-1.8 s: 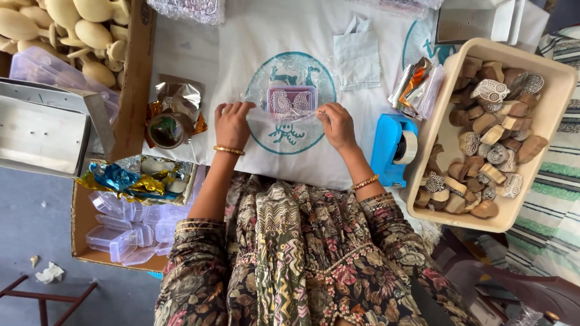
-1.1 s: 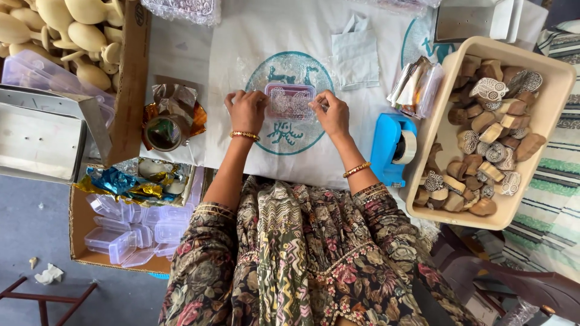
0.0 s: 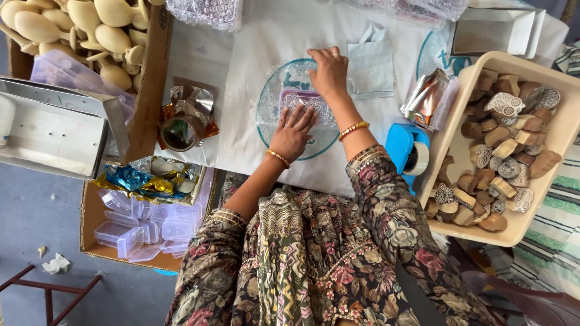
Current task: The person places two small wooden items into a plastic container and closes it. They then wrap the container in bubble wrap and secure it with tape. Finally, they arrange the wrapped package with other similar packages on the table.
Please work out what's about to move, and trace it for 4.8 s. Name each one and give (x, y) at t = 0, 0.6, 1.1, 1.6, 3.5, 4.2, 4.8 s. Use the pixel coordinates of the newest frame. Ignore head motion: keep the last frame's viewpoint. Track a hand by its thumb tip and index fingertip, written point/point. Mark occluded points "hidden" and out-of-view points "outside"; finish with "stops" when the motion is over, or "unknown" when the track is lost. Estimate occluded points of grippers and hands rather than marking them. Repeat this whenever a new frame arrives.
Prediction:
clear bubble wrap sheet: (297, 98) (302, 105) (303, 105) (303, 109) (299, 108) (305, 114) (303, 114)
left hand: (310, 138)/(315, 114) (305, 137)/(314, 117) (298, 132)/(305, 112) (295, 132)/(304, 115) (289, 129)/(298, 113) (333, 119)/(338, 102) (335, 120)/(337, 116)
right hand: (309, 71)/(309, 48) (308, 107)/(310, 107) (308, 116)/(307, 111) (325, 144)/(323, 139) outside/(392, 325) (347, 125)/(360, 110) (342, 113)/(346, 114)

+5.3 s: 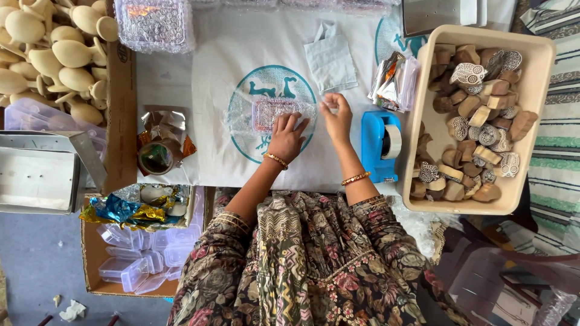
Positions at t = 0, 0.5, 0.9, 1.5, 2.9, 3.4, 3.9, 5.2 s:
clear bubble wrap sheet: (275, 116) (274, 115) (273, 116) (269, 115) (275, 103) (276, 103) (273, 99) (272, 99)
left hand: (303, 139)/(307, 119) (294, 140)/(299, 115) (290, 143)/(294, 119) (295, 136)/(295, 122) (283, 131)/(255, 105) (280, 129)/(258, 107) (264, 109)/(259, 100) (268, 85)/(268, 88)
right hand: (317, 106)/(324, 99) (305, 115)/(315, 112) (299, 113)/(306, 112) (299, 123)/(288, 114) (292, 121)/(305, 112) (282, 145)/(281, 125) (274, 103)/(286, 96) (278, 93)/(274, 89)

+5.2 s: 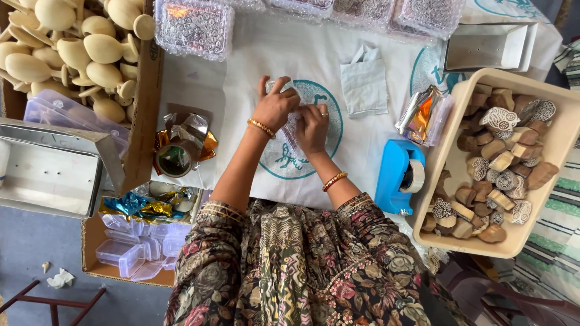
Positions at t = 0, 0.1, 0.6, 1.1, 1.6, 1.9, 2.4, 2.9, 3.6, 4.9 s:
clear bubble wrap sheet: (293, 120) (293, 121) (293, 119) (295, 121) (295, 122) (296, 122) (299, 129) stops
left hand: (291, 105)/(291, 109) (292, 104)/(290, 106) (266, 103)/(271, 81) (291, 102)/(285, 87) (295, 89)/(280, 76) (293, 104)/(281, 92) (298, 109)/(297, 107) (300, 142)/(297, 110) (303, 152)/(302, 123) (288, 135)/(284, 121)
right hand: (300, 115)/(297, 111) (297, 115)/(296, 111) (294, 110)/(299, 113) (293, 109)/(300, 114) (298, 113)/(294, 110) (298, 114)/(294, 110) (303, 113)/(306, 106) (314, 117)/(311, 105) (318, 144)/(304, 115) (307, 155)/(297, 122)

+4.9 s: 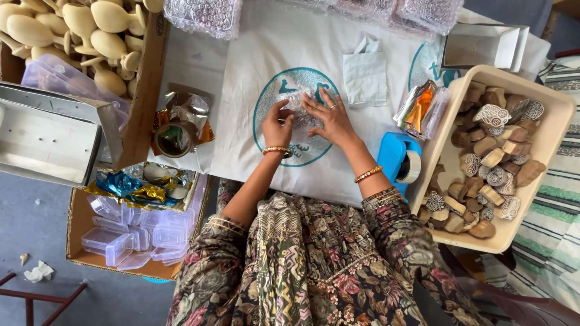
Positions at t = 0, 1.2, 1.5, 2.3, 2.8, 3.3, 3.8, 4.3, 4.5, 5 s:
left hand: (291, 115)/(287, 101) (291, 117)/(294, 115) (292, 117)/(297, 112) (294, 130)/(294, 117) (290, 127)/(294, 123) (295, 134)/(298, 112) (297, 132)/(306, 120) (298, 131)/(306, 120) (298, 132)/(301, 123) (299, 131)/(301, 123)
right hand: (309, 137)/(300, 103) (307, 136)/(300, 103) (308, 135)/(299, 103) (307, 135)/(299, 102) (305, 133)/(298, 102) (307, 132)/(299, 100) (306, 126)/(300, 104) (370, 178)/(369, 171) (410, 202)/(410, 195) (388, 202)/(394, 199)

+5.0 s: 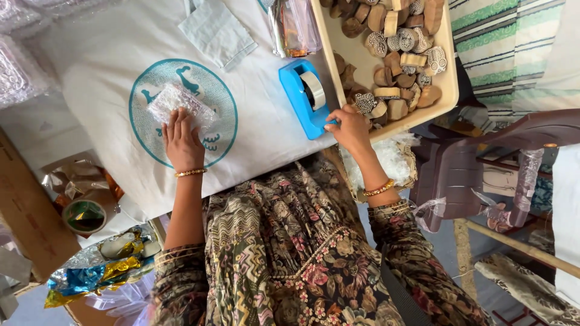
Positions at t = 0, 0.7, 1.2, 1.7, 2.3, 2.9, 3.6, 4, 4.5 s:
strip of clear tape: hidden (329, 128) (329, 131) (333, 125) (199, 125) (186, 114) hidden hidden hidden
left hand: (194, 124)/(190, 116) (193, 125)/(190, 117) (190, 125)/(188, 118) (191, 130)/(176, 112) (194, 130)/(179, 114) (193, 129)/(176, 115) (195, 130)/(178, 118) (192, 132)/(177, 118) (184, 131)/(183, 121)
right hand: (326, 128)/(330, 122) (330, 129)/(339, 119) (329, 131)/(339, 122) (331, 132)/(337, 127) (207, 124)/(205, 125) (198, 118)/(198, 120) (193, 116)/(175, 98) (193, 113)/(192, 88) (195, 109)/(190, 92)

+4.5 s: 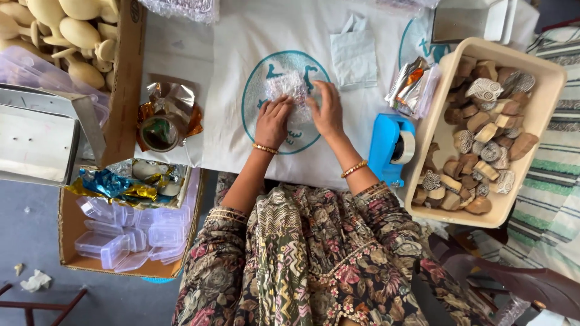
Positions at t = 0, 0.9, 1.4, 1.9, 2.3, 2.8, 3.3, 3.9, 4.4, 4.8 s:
small purple plastic container: (287, 90) (289, 88) (311, 77) (320, 98) (309, 107) (309, 110) (308, 107) outside outside outside
clear bubble wrap sheet: (287, 90) (289, 88) (311, 77) (320, 98) (309, 107) (309, 110) (308, 107) outside outside outside
left hand: (285, 112)/(291, 104) (279, 120)/(289, 105) (303, 85)/(296, 52) (294, 95)/(292, 75) (289, 105)/(283, 90) (289, 112)/(281, 98) (265, 112)/(256, 96) (251, 116)/(244, 99) stops
right hand: (304, 101)/(312, 87) (301, 124)/(297, 104) (319, 93)/(331, 73) (337, 92)/(334, 82) (322, 102)/(319, 98) (304, 127)/(326, 86) (293, 130)/(301, 87) (350, 9)/outside outside outside

